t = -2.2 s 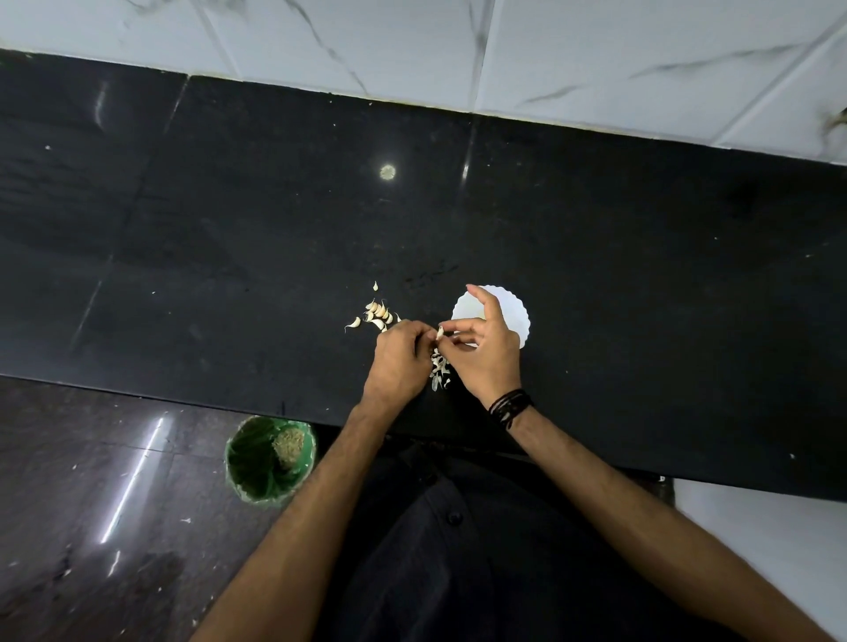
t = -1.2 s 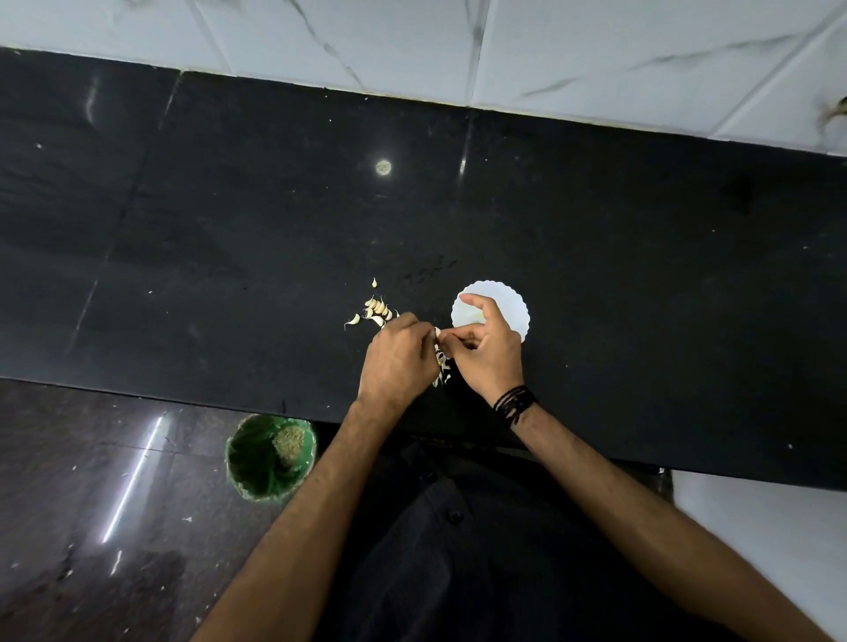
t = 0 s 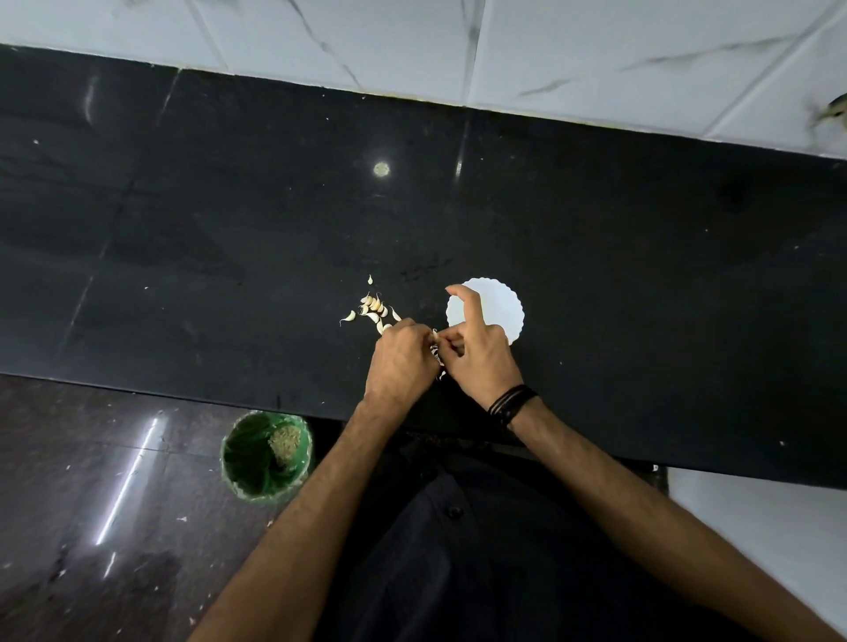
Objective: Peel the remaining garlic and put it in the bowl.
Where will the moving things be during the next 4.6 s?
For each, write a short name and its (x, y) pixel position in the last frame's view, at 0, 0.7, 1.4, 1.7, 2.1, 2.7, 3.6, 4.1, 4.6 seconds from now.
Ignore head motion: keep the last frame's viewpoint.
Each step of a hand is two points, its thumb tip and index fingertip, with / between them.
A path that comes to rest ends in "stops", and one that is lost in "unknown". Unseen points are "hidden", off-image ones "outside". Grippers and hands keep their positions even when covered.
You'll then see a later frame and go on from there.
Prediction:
small garlic clove: (434, 335) (437, 337) (439, 330) (438, 327) (435, 327) (449, 332) (477, 305) stops
left hand: (420, 345)/(425, 353) (418, 334)/(428, 342) (426, 333)/(438, 337) (426, 330)/(438, 336) (424, 327)/(435, 333) (416, 334)/(424, 339) (423, 335)/(431, 328) (407, 336)/(406, 331) (375, 329)/(372, 326)
right hand: (443, 345)/(448, 292) (454, 344)/(439, 292) (449, 330)/(450, 295) (439, 329)/(436, 316) (439, 329)/(433, 315) (452, 332)/(452, 321) (497, 320)/(496, 299) (447, 353)/(424, 333) (392, 314)/(400, 311)

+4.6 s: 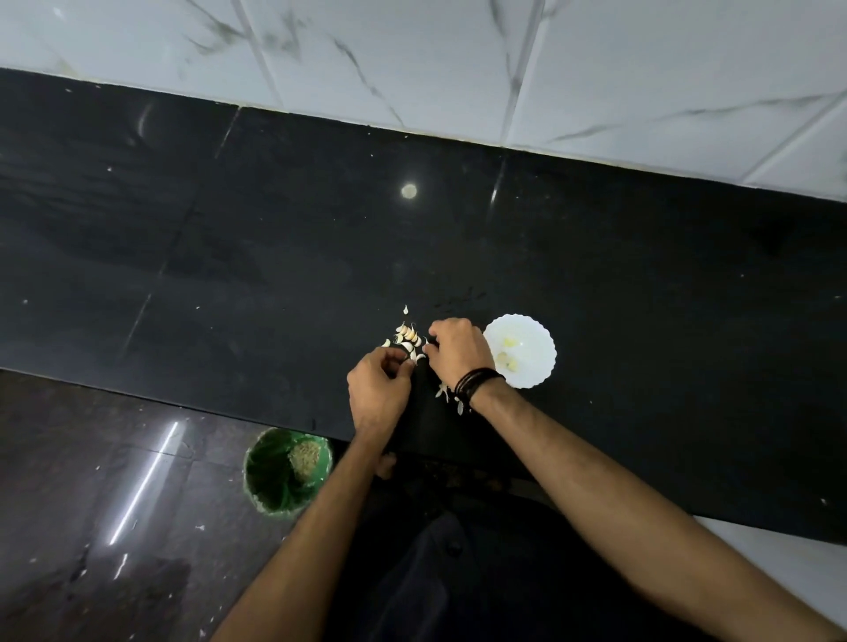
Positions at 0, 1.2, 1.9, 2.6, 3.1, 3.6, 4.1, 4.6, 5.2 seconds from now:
small garlic clove: (429, 344) (437, 343) (450, 352) (446, 350) (441, 357) (451, 359) stops
left hand: (410, 359)/(408, 356) (434, 342)/(437, 345) (447, 357)/(452, 359) (442, 361)/(449, 360) (434, 365)/(450, 363) (442, 357)/(443, 356) (442, 350)/(443, 358) (444, 354)/(450, 358) (441, 353)/(449, 355)
right hand: (427, 345)/(434, 342) (448, 348)/(445, 344) (459, 357)/(453, 355) (454, 354)/(447, 351) (445, 370)/(445, 367) (453, 364)/(451, 356) (462, 360)/(456, 353) stops

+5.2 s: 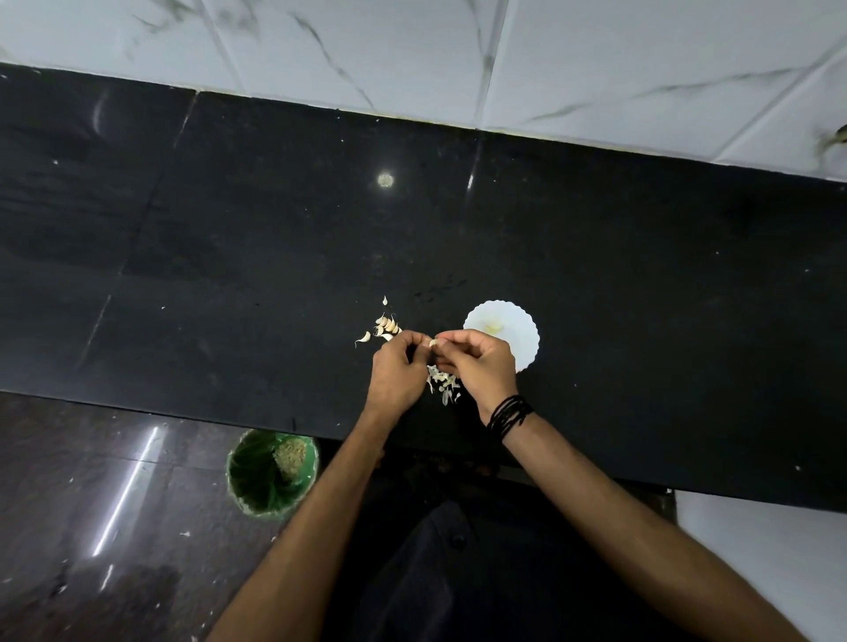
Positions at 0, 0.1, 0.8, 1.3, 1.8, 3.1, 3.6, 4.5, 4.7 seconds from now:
small garlic clove: (433, 343) (433, 343) (432, 347) (437, 345) (441, 346) (442, 356) (444, 359) (435, 351) (434, 354)
left hand: (422, 343)/(431, 344) (421, 342)/(428, 345) (417, 345)/(423, 347) (429, 344)/(434, 346) (427, 343)/(432, 348) (428, 355)/(434, 352) (429, 362)/(438, 362) (428, 350)/(431, 357) (428, 352)/(431, 358)
right hand: (443, 346)/(438, 340) (444, 346)/(436, 341) (444, 348)/(437, 346) (441, 349)/(440, 347) (453, 343)/(451, 344) (453, 351)/(446, 353) (453, 361)/(445, 361) (439, 354)/(436, 347) (442, 354)/(435, 350)

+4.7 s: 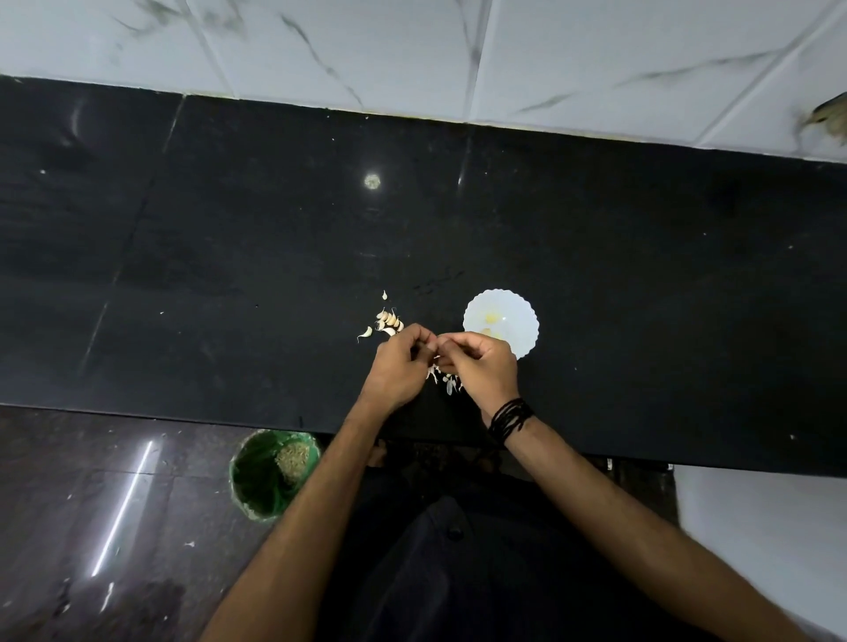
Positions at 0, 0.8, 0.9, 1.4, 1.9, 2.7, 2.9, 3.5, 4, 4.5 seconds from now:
small garlic clove: (437, 344) (502, 327) (500, 327) hidden hidden hidden hidden hidden hidden hidden
small garlic clove: hidden hidden hidden (412, 345) (412, 345) (402, 341) (403, 342) (409, 335) (409, 334) (423, 330)
left hand: (431, 343)/(434, 348) (434, 357)/(440, 354) (429, 360)/(443, 352) (413, 352)/(415, 348) (387, 349)/(384, 344) (365, 336)/(363, 328) (370, 338)/(369, 330) (386, 335)/(386, 335) (409, 332)/(417, 344) (413, 332)/(424, 338)
right hand: (445, 344)/(439, 340) (505, 329)/(501, 324) (505, 332)/(499, 325) (458, 362)/(443, 355) (434, 368)/(411, 334) (400, 342)/(405, 343) (404, 345)/(408, 348) (407, 334)/(421, 312) (422, 341)/(421, 304) (434, 331)/(432, 335)

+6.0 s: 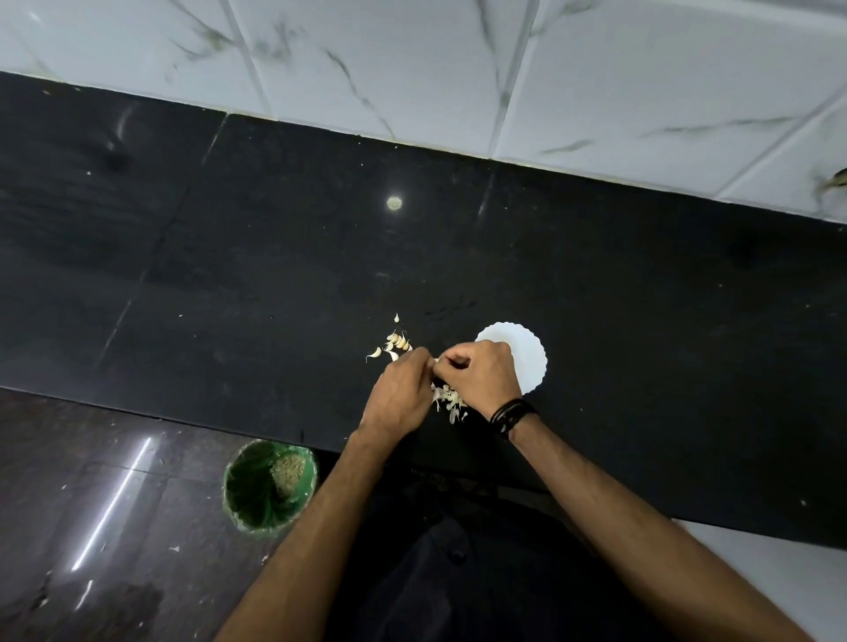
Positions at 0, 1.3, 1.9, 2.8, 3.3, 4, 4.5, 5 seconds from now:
left hand: (424, 366)/(424, 380) (415, 359)/(424, 366) (435, 363)/(440, 365) (431, 364)/(437, 363) (424, 373)/(432, 370) stops
right hand: (440, 362)/(441, 372) (449, 384)/(443, 363) (444, 359)/(442, 356) (447, 364)/(441, 359) (447, 375)/(435, 371) (446, 370)/(439, 364) (445, 377)/(434, 373) (439, 374)/(436, 369)

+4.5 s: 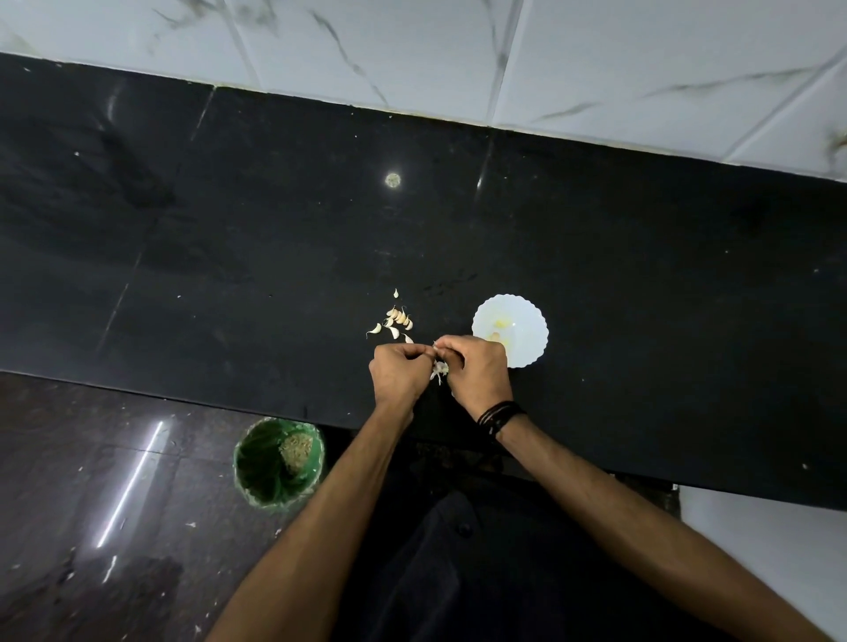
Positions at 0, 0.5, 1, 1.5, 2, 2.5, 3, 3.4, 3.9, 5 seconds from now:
small garlic clove: (435, 349) (435, 346) (436, 343) (437, 340) (438, 341) (437, 346) (440, 348) (436, 344) (435, 341) (511, 329)
left hand: (428, 355)/(438, 350) (424, 354)/(436, 349) (427, 346)/(436, 349) (428, 343)/(438, 346) (430, 342)/(437, 345) (423, 350)/(433, 352) (423, 352)/(436, 351) (419, 350)/(429, 349) (417, 346)/(428, 346) (448, 361)/(442, 353)
right hand: (446, 350)/(435, 347) (440, 348)/(437, 343) (442, 341)/(438, 338) (442, 338)/(437, 338) (447, 341)/(441, 339) (443, 345)/(439, 343) (448, 347)/(442, 346) (441, 344)/(441, 343) (438, 344)/(438, 338) (514, 329)/(527, 312)

